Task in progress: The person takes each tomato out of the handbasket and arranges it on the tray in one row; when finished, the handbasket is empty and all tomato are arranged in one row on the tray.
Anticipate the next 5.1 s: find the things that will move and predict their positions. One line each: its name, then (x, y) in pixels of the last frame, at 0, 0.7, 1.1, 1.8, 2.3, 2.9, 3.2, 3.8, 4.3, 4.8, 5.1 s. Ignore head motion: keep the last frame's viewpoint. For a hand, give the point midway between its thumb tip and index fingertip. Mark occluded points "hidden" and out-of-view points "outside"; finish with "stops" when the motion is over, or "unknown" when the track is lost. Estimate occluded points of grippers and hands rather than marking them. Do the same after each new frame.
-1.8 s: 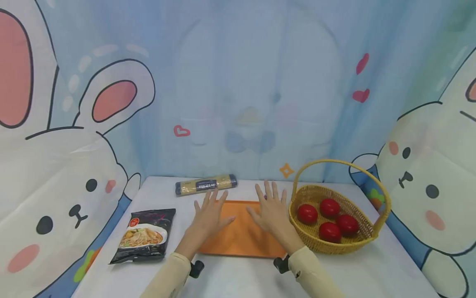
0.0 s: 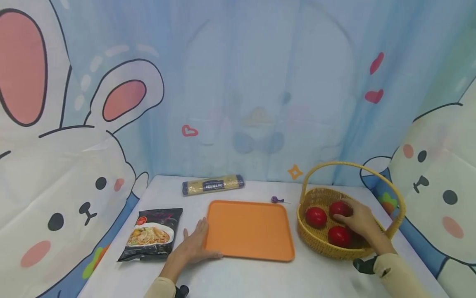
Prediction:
red tomato: (340, 210) (334, 211) (334, 210) (332, 204) (321, 205) (279, 223) (264, 226) (242, 223) (229, 223) (221, 222) (221, 221)
right hand: (347, 206) (341, 208) (341, 208) (339, 203) (325, 204) (286, 220) (271, 223) (252, 220) (240, 221) (232, 218) (232, 217)

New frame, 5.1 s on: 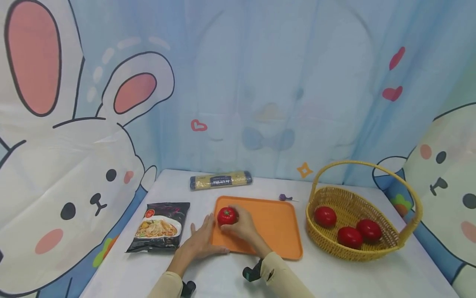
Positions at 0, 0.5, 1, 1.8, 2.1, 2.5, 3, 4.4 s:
red tomato: (325, 216) (325, 216) (325, 216) (325, 216) (324, 217) (325, 217) (326, 214) (281, 231)
right hand: (239, 214) (241, 213) (304, 226) (337, 206) (334, 207) (335, 208) (337, 207) (290, 227)

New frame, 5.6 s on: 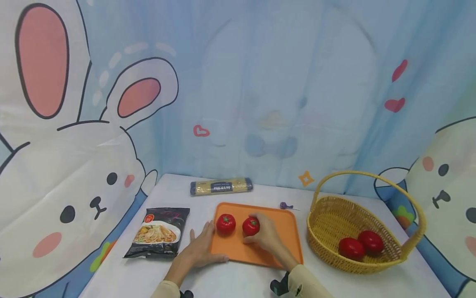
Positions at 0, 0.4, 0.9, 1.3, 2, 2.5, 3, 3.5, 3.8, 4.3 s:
red tomato: (351, 249) (351, 249) (351, 249) (351, 249) (343, 222) (333, 214) (333, 214) (336, 214) (332, 215) (318, 223)
right hand: (259, 224) (255, 224) (257, 223) (289, 230) (346, 204) (344, 200) (341, 211) (345, 209) (343, 207) (327, 218)

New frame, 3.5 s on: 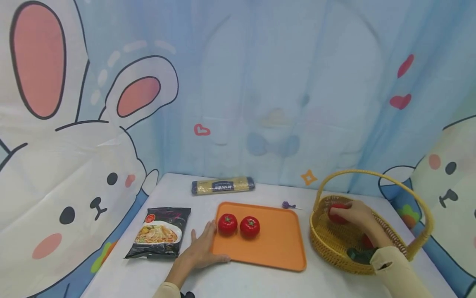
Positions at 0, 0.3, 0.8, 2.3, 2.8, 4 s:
red tomato: (339, 214) (336, 215) (321, 223) (273, 228) stops
right hand: (348, 209) (347, 206) (330, 218) (282, 226) (284, 223) (375, 234)

